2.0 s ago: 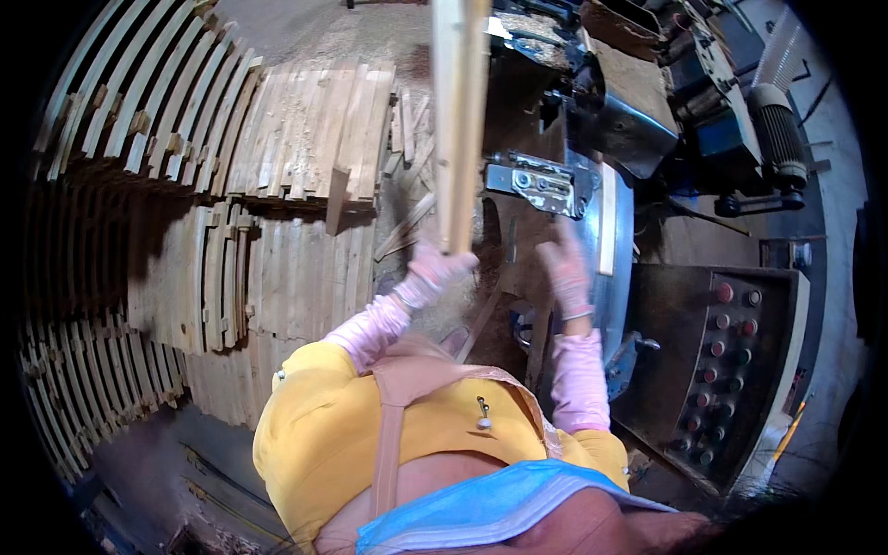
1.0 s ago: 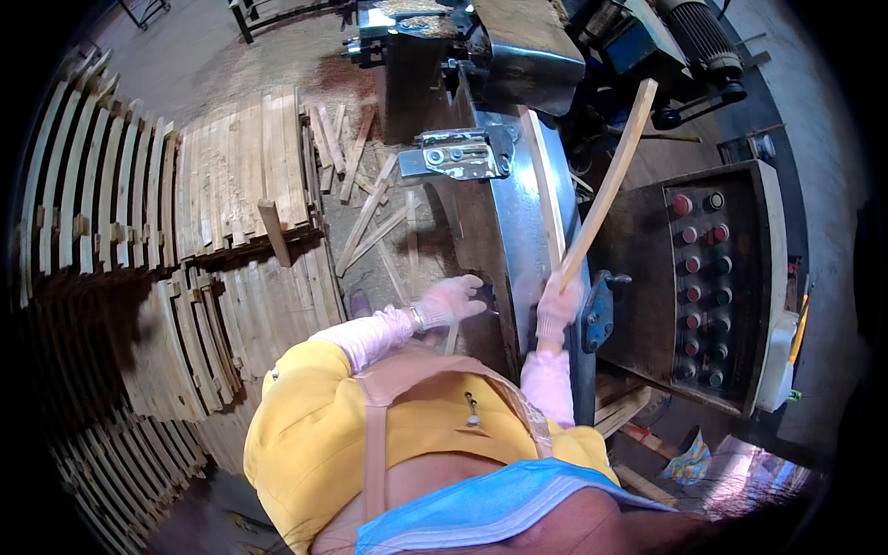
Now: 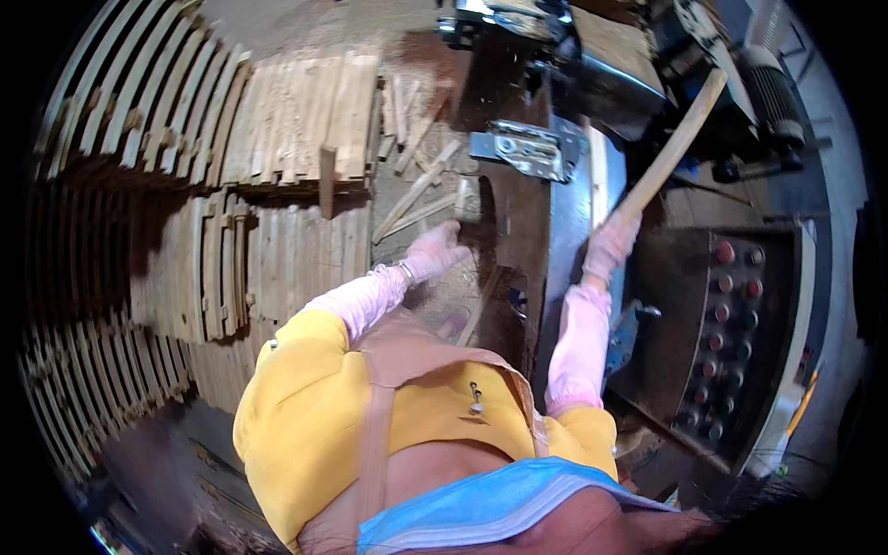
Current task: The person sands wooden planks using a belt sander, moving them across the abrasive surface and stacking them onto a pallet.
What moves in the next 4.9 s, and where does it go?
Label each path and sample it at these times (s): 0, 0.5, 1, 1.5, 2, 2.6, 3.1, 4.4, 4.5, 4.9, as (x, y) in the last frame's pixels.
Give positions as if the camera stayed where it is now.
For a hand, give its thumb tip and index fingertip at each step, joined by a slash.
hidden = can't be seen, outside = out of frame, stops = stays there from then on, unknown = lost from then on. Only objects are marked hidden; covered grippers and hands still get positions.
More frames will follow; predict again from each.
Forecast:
wooden plank: (598, 173) (594, 134) hidden hidden hidden hidden hidden hidden hidden hidden
wooden plank: (673, 150) (589, 257) (595, 171) (593, 140) hidden hidden hidden hidden hidden hidden
wooden plank: (327, 180) (320, 172) (387, 168) (581, 261) (595, 184) hidden hidden hidden hidden hidden
batch of wooden planks: (194, 266) (194, 266) (194, 266) (194, 266) (194, 266) (194, 266) (215, 275) (237, 283) (228, 288) (237, 285)
left hand: (460, 246)/(446, 222) (338, 173)/(313, 173) (365, 102)/(377, 105) (522, 187)/(521, 184) (371, 294)/(368, 296) (294, 309)/(295, 321) (266, 296)/(266, 309) (270, 313)/(268, 320) (265, 317)/(264, 322) (287, 317)/(283, 324)
right hand: (617, 219)/(632, 215) (572, 350)/(591, 342) (569, 231)/(585, 213) (556, 359)/(577, 344) (582, 219)/(596, 208) (365, 230)/(358, 219) (271, 227)/(272, 208) (281, 226)/(276, 215) (278, 231)/(272, 219) (310, 238)/(302, 228)

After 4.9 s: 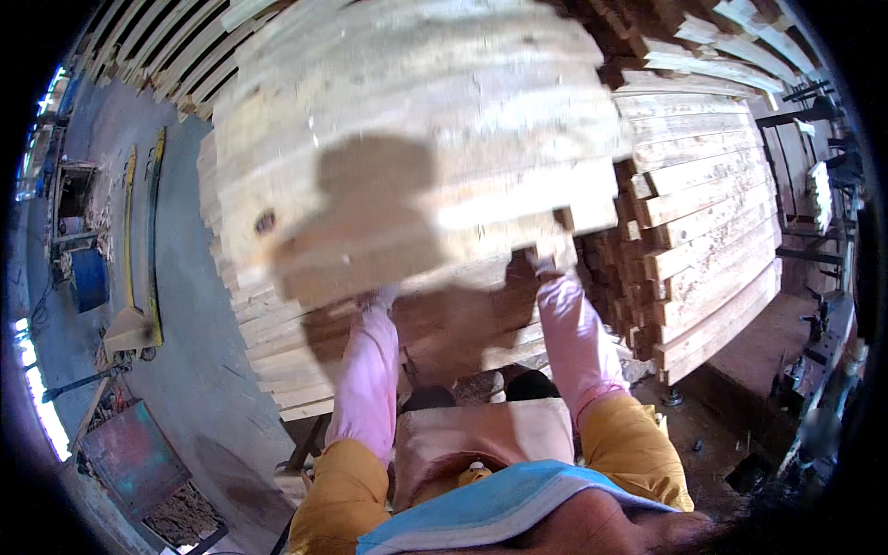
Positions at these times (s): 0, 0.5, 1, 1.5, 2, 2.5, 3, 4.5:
batch of wooden planks: (416, 153) (468, 340) (480, 359) stops
wooden plank: hidden hidden hidden hidden hidden (469, 489) (598, 469) outside
wooden plank: hidden (373, 151) (373, 151) (365, 146) (368, 121) (374, 381) (478, 349) (530, 274)
left hand: (391, 252)/(373, 239) (438, 403)/(423, 393) (419, 455)/(412, 442) (374, 179)/(366, 124) (301, 175)/(303, 160) outside/(439, 547) (527, 490)/(553, 469) (535, 373)/(516, 365)
right hand: (523, 243)/(534, 224) (545, 401)/(554, 389) (572, 445)/(578, 427) (546, 470)/(551, 448) (562, 469)/(576, 443) (458, 534)/(422, 515) outside/(568, 524) outside

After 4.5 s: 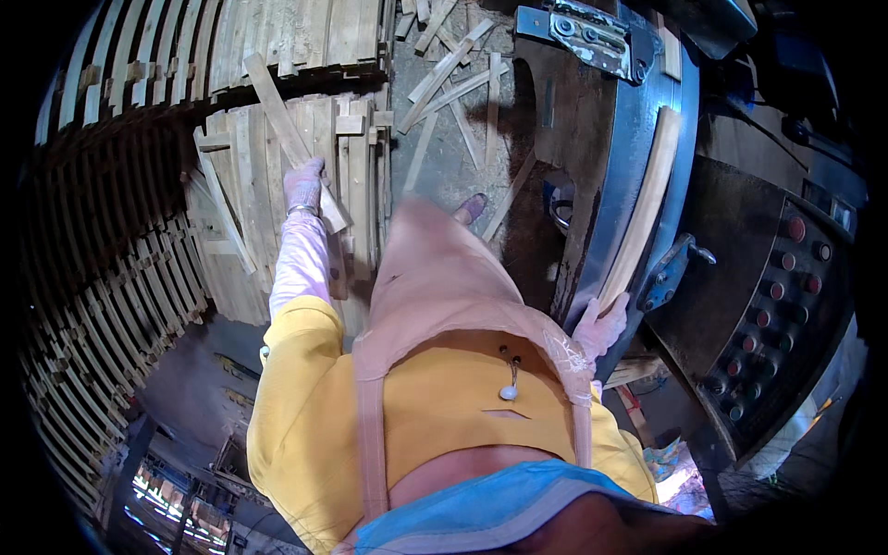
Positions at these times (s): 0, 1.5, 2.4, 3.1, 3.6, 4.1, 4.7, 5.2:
wooden plank: (294, 142) (297, 136) (612, 48) (662, 148) (674, 88) (682, 50) hidden hidden
wooden plank: hidden hidden hidden hidden (300, 172) (487, 32) (665, 84) (669, 38)
wooden plank: hidden hidden hidden hidden (316, 161) (518, 33) (720, 77) (652, 190)
left hand: (320, 158)/(319, 167) (331, 154)/(331, 159) (526, 118)/(511, 72) (339, 191)/(306, 167) (328, 188)/(295, 175) (512, 38)/(501, 24) (439, 160)/(418, 131) (343, 189)/(326, 166)
right hand: (597, 295)/(626, 290) (630, 204)/(647, 196) (571, 189)/(600, 164) (628, 238)/(647, 231) (651, 131)/(666, 125) (525, 194)/(564, 145) (658, 151)/(691, 148) (607, 277)/(634, 274)

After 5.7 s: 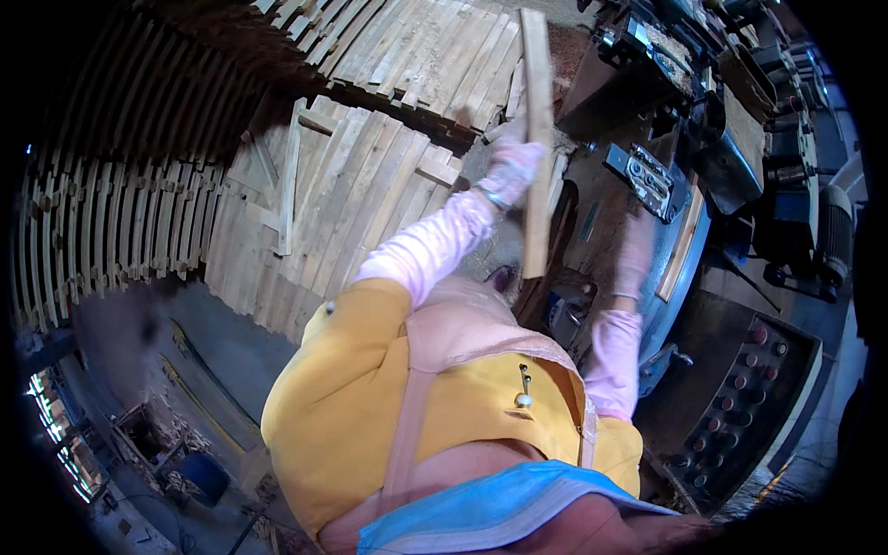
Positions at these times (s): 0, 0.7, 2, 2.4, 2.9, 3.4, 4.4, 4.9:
wooden plank: (537, 146) (683, 245) hidden hidden hidden hidden hidden hidden
wooden plank: hidden (376, 187) (678, 244) (686, 227) hidden hidden hidden hidden
wooden plank: hidden hidden (365, 194) (412, 180) (442, 173) (666, 232) hidden hidden
wooden plank: (290, 178) (290, 178) (290, 178) (290, 178) (290, 178) (293, 168) (656, 193) (697, 215)
wooden plank: hidden hidden hidden hidden hidden hidden (364, 174) (441, 105)
left hand: (538, 152)/(538, 128) (376, 223)/(367, 193) (375, 218)/(342, 196) (400, 184)/(401, 175) (451, 202)/(436, 196) (294, 213)/(278, 221) (384, 196)/(353, 176) (438, 154)/(422, 132)
right hand: (617, 229)/(619, 217) (657, 293)/(662, 290) (650, 302)/(665, 296) (547, 204)/(552, 188) (475, 240)/(484, 217) (628, 300)/(653, 291) (626, 269)/(640, 258) (680, 225)/(684, 223)

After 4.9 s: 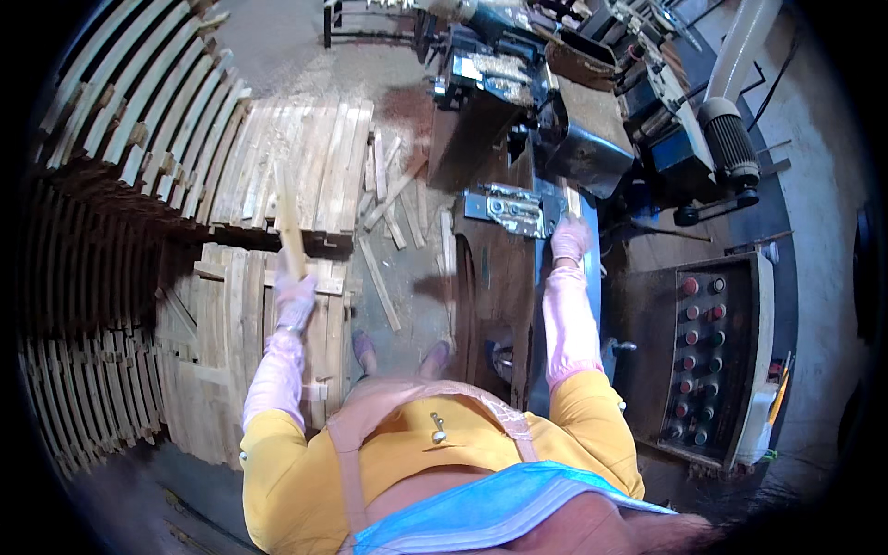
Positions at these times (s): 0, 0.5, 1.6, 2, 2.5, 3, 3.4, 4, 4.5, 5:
wooden plank: (290, 236) (555, 283) (569, 310) (571, 235) (571, 207) hidden hidden hidden hidden hidden
wooden plank: hidden hidden (236, 322) (275, 223) (531, 255) (597, 214) (574, 291) (569, 226) (570, 213) hidden
wooden plank: hidden hidden (232, 341) (232, 341) (232, 341) (232, 341) (229, 326) (226, 272) (467, 217) (573, 276)
wooden plank: hidden hidden hidden hidden hidden hidden (228, 325) (234, 263) (449, 234) (446, 244)
left hand: (314, 273)/(293, 258) (476, 270)/(476, 255) (259, 348)/(239, 331) (301, 260)/(281, 247) (490, 248)/(492, 247) (328, 288)/(304, 280) (259, 357)/(222, 340) (286, 320)/(275, 319) (467, 255)/(480, 243) (467, 270)/(461, 268)
right hand: (565, 223)/(568, 219) (527, 374)/(558, 352) (555, 389)/(582, 379) (558, 273)/(574, 261) (517, 356)/(541, 329) (570, 287)/(597, 279) (556, 395)/(580, 380) (560, 260)/(578, 249) (494, 295)/(487, 278) (566, 325)/(570, 318)

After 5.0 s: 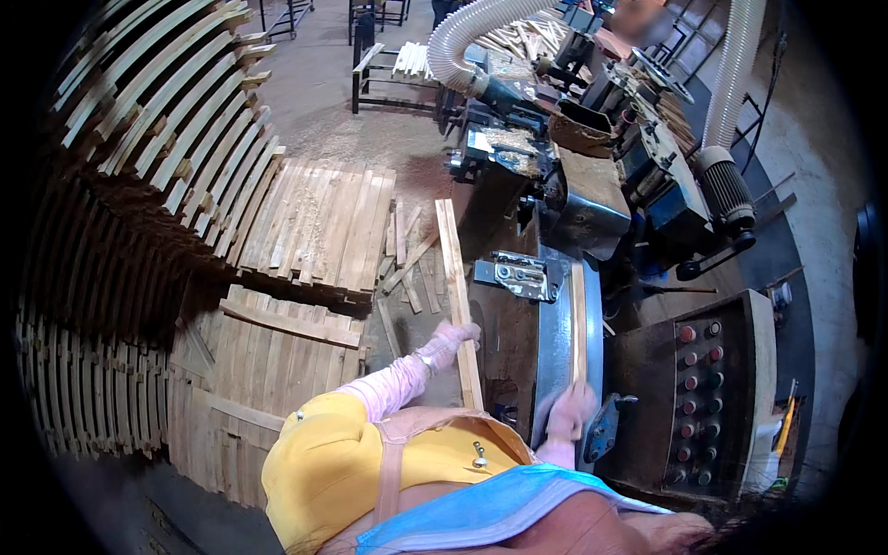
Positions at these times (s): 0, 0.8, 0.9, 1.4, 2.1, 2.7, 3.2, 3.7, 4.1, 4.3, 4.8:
wooden plank: (459, 305) (561, 333) (568, 384) (598, 247) (579, 336) (586, 289) hidden hidden hidden hidden hidden
wooden plank: (289, 323) (289, 323) (289, 323) (289, 323) (289, 326) (499, 227) (592, 357) (584, 293) (574, 358) (576, 316) (576, 286)
wooden plank: (253, 415) (253, 415) (253, 415) (253, 415) (253, 415) (253, 415) (253, 415) (253, 415) (250, 412) (258, 403) (451, 258)
left hand: (479, 332)/(474, 331) (537, 343)/(527, 326) (503, 345)/(491, 327) (381, 299)/(353, 287) (319, 335)/(291, 339) (502, 304)/(487, 266) (404, 365)/(391, 354) (295, 385)/(280, 392) (290, 401)/(284, 412) (292, 399)/(291, 409) (471, 333)/(465, 311)
right hand: (572, 389)/(576, 383) (535, 432)/(565, 415) (549, 454)/(577, 441) (578, 328)/(601, 315) (566, 411)/(589, 401) (485, 350)/(505, 317) (556, 442)/(578, 432) (561, 382)/(581, 375) (562, 446)/(587, 438) (563, 376)/(596, 372) (455, 368)/(473, 336)

